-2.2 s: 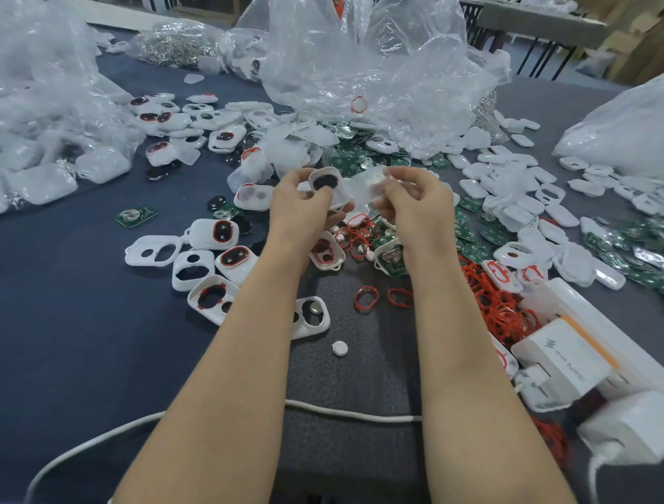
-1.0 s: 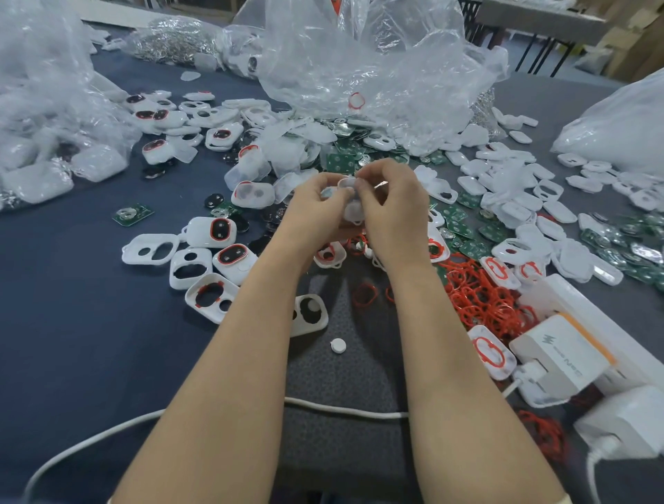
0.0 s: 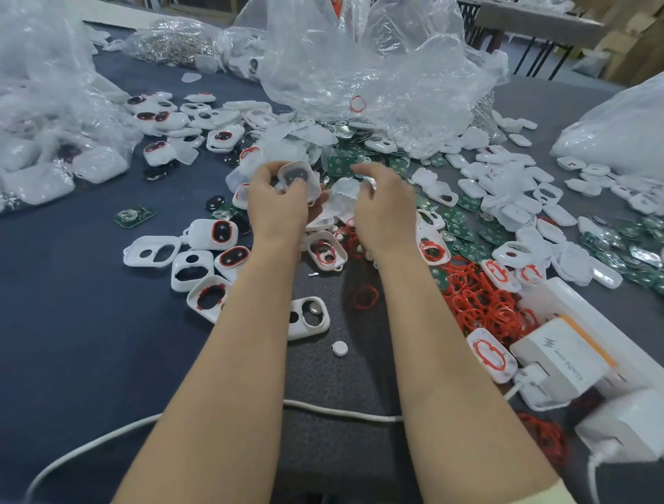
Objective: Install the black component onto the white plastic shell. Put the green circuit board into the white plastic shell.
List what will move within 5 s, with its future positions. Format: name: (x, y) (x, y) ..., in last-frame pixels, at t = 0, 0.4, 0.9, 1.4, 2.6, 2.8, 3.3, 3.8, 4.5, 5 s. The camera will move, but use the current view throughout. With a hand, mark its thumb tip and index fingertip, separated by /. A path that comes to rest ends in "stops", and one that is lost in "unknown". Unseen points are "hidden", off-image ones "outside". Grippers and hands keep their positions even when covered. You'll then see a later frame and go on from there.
white plastic shell with black and red insert: (299, 182) (292, 178) (334, 180) (336, 174) (343, 200) (347, 204) (351, 207) (350, 208) (349, 201) (350, 197)
transparent plastic insert: (298, 180) (291, 177) (333, 178) (335, 172) (341, 198) hidden hidden hidden hidden hidden
green circuit board: hidden hidden hidden (357, 166) (357, 187) (353, 197) (351, 203) (350, 203) (347, 194) (348, 190)
left hand: (297, 186)/(295, 167) (292, 183)/(285, 166) (336, 181)/(333, 166) (339, 174)/(336, 160) (325, 176)/(344, 182) (328, 176)/(348, 186) (334, 177)/(354, 187) (335, 178)/(352, 187) (352, 201)/(354, 185) (353, 200)/(358, 180)
right hand: (370, 181)/(357, 163) (340, 176)/(333, 155) (366, 178)/(364, 178) (363, 176)/(364, 174) (373, 175)/(368, 171) (366, 182)/(357, 179) (362, 186)/(353, 185) (360, 185)/(351, 184) (357, 183)/(355, 176) (358, 183)/(355, 182)

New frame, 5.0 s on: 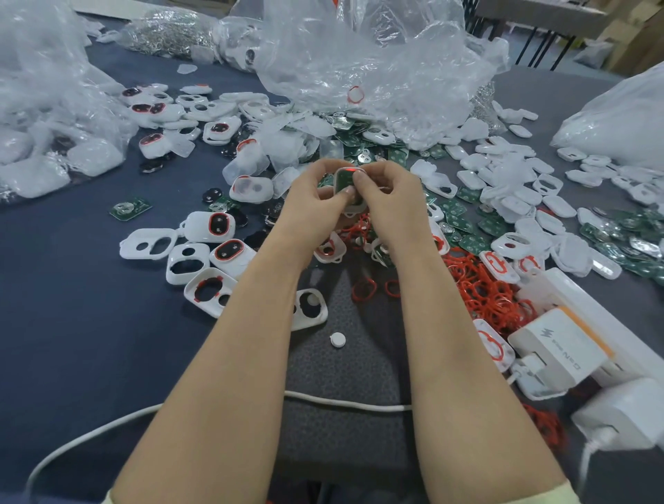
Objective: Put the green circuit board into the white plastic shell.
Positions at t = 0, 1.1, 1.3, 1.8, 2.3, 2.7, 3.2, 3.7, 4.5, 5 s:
white plastic shell with black and red insert: (349, 188) (352, 191) (345, 187) (342, 185) (346, 181) (342, 184) (317, 173) (292, 164) (323, 176) (332, 173)
green circuit board: (347, 182) (352, 188) (345, 184) (341, 179) (345, 177) (341, 180) (316, 171) (290, 161) (322, 174) (329, 168)
white translucent cover: hidden hidden hidden hidden hidden hidden hidden hidden (381, 167) (351, 161)
left hand: (351, 192)/(356, 172) (344, 185)/(357, 173) (338, 185)/(349, 171) (339, 184)/(345, 169) (344, 185)/(352, 167) (341, 186)/(344, 166) (317, 173)/(313, 155) (295, 166)/(285, 147) (324, 176)/(319, 158) (338, 174)/(333, 154)
right hand: (357, 174)/(353, 174) (365, 164)/(354, 174) (380, 167)/(363, 169) (353, 177)/(354, 178) (354, 179)/(359, 178) (362, 172)/(362, 174) (398, 214)/(409, 199) (353, 186)/(359, 191) (384, 166)/(389, 155) (359, 168)/(361, 161)

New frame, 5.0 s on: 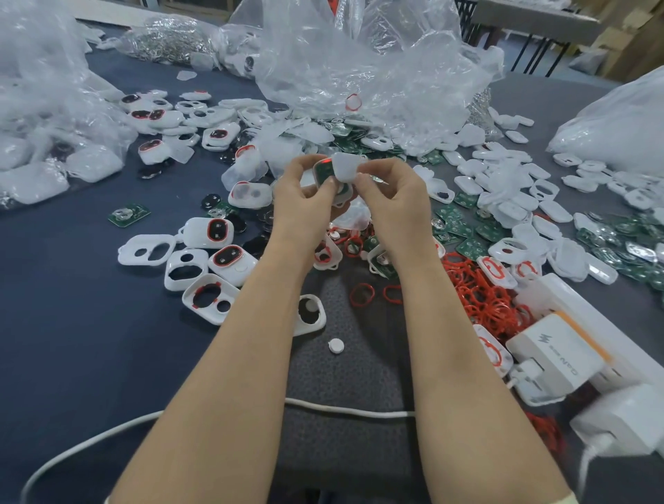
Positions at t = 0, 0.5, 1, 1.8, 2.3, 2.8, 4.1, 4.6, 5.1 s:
white translucent cover: (349, 167) (356, 173) (381, 180) (354, 201) hidden hidden hidden hidden hidden
translucent back cover: hidden hidden hidden hidden (371, 192) (373, 180) (358, 192) (369, 209) (370, 213)
left hand: (336, 180)/(331, 161) (331, 183)/(331, 165) (325, 187)/(320, 167) (319, 183)/(312, 164) (320, 179)/(315, 163) (319, 182)/(320, 165) (329, 188)/(326, 171) (317, 177)/(309, 161) (326, 180)/(317, 165)
right hand: (356, 175)/(358, 168) (345, 182)/(363, 161) (377, 198)/(383, 167) (347, 202)/(349, 210) (380, 182)/(373, 169) (355, 176)/(359, 164) (349, 190)/(335, 179) (354, 208)/(377, 202) (358, 215)/(392, 198)

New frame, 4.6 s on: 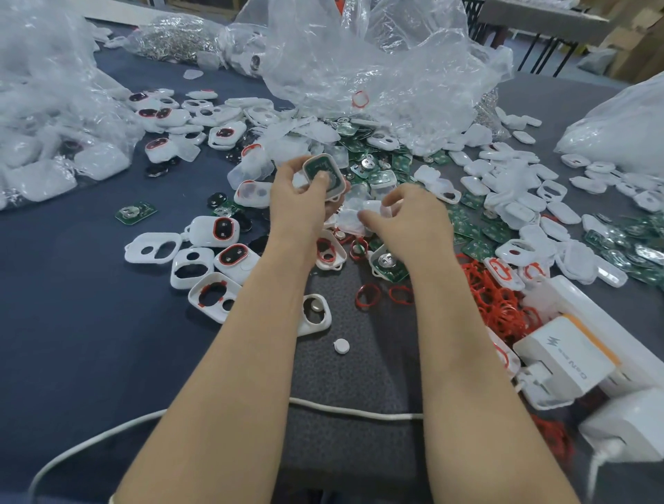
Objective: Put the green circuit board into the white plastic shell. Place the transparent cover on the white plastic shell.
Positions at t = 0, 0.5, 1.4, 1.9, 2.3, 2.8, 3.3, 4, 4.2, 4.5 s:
white plastic shell with black and red insert: (324, 177) (328, 180) (321, 174) (330, 173) (334, 174) (323, 175) (350, 176) (366, 184) (366, 178) (341, 173)
translucent back cover: (375, 209) (375, 213) (355, 172) (338, 173) (339, 173) (326, 173) (350, 172) (366, 181) (368, 166) hidden
left hand: (324, 177)/(316, 161) (332, 180)/(323, 164) (314, 165)/(317, 159) (301, 156)/(333, 158) (315, 167)/(331, 162) (320, 166)/(321, 161) (343, 176)/(348, 158) (359, 184)/(350, 157) (350, 167)/(350, 165) (332, 174)/(326, 164)
right hand: (360, 208)/(383, 202) (363, 215)/(398, 199) (340, 178)/(364, 162) (326, 179)/(347, 162) (328, 178)/(340, 164) (329, 181)/(337, 158) (351, 180)/(351, 177) (370, 174)/(362, 169) (366, 169)/(370, 159) (362, 187)/(355, 166)

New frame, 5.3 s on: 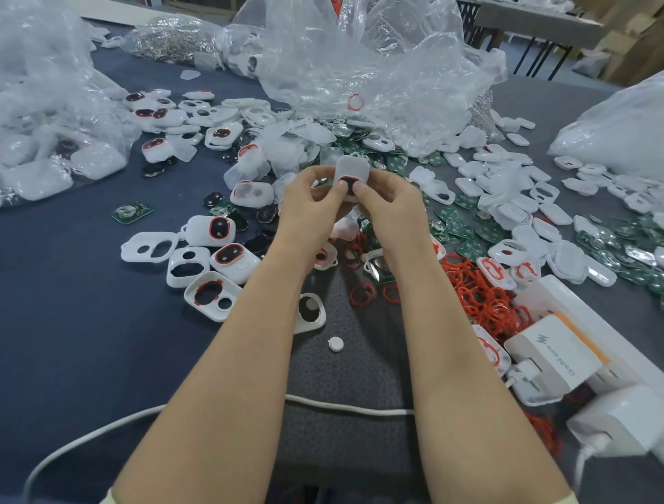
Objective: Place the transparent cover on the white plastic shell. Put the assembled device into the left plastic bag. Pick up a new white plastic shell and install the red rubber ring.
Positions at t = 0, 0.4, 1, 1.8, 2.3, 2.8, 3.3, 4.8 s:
white plastic shell with black and red insert: (352, 177) (354, 178) (355, 187) (337, 181) (347, 182) (46, 74) hidden hidden
left hand: (340, 184)/(344, 173) (344, 184)/(346, 173) (349, 178)/(351, 157) (332, 163)/(328, 171) (343, 168)/(341, 171) (40, 99)/(41, 113) (66, 113)/(66, 102) (300, 143)/(314, 162)
right hand: (355, 185)/(352, 174) (354, 191)/(353, 186) (371, 177)/(370, 168) (349, 186)/(350, 178) (353, 189)/(355, 188) (54, 85)/(72, 90) (195, 108)/(182, 100) (333, 159)/(331, 144)

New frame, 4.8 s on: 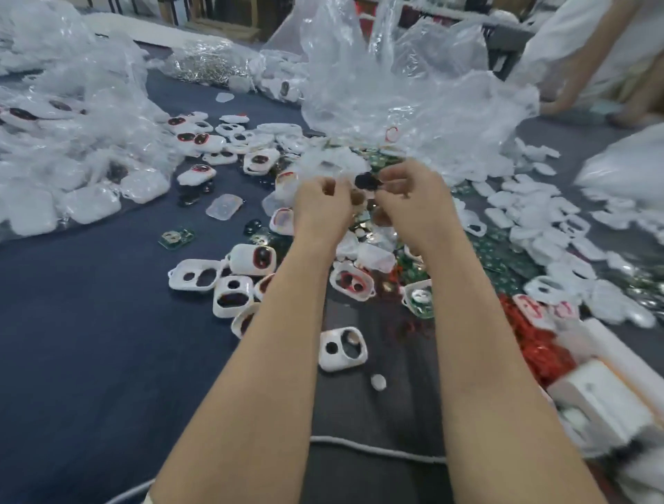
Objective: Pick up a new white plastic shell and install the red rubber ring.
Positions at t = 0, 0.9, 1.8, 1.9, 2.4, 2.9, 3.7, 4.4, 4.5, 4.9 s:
white plastic shell with two holes: hidden (343, 191) (368, 200) (376, 204) (395, 214) (390, 213) (387, 217) (384, 212) (385, 213) (389, 209)
left hand: (342, 176)/(356, 195) (336, 191)/(336, 185) (358, 200)/(360, 195) (367, 204)/(370, 199) (389, 210)/(393, 209) (384, 207)/(388, 208) (382, 217)/(385, 215) (378, 219)/(381, 210) (378, 219)/(381, 209) (384, 218)/(387, 208)
right hand: (376, 194)/(374, 179) (351, 289)/(353, 276) (392, 229)/(395, 225) (398, 225)/(396, 222) (411, 219)/(403, 217) (407, 215)/(402, 213) (409, 218)/(399, 218) (397, 214)/(391, 217) (392, 219)/(385, 223) (402, 212)/(388, 217)

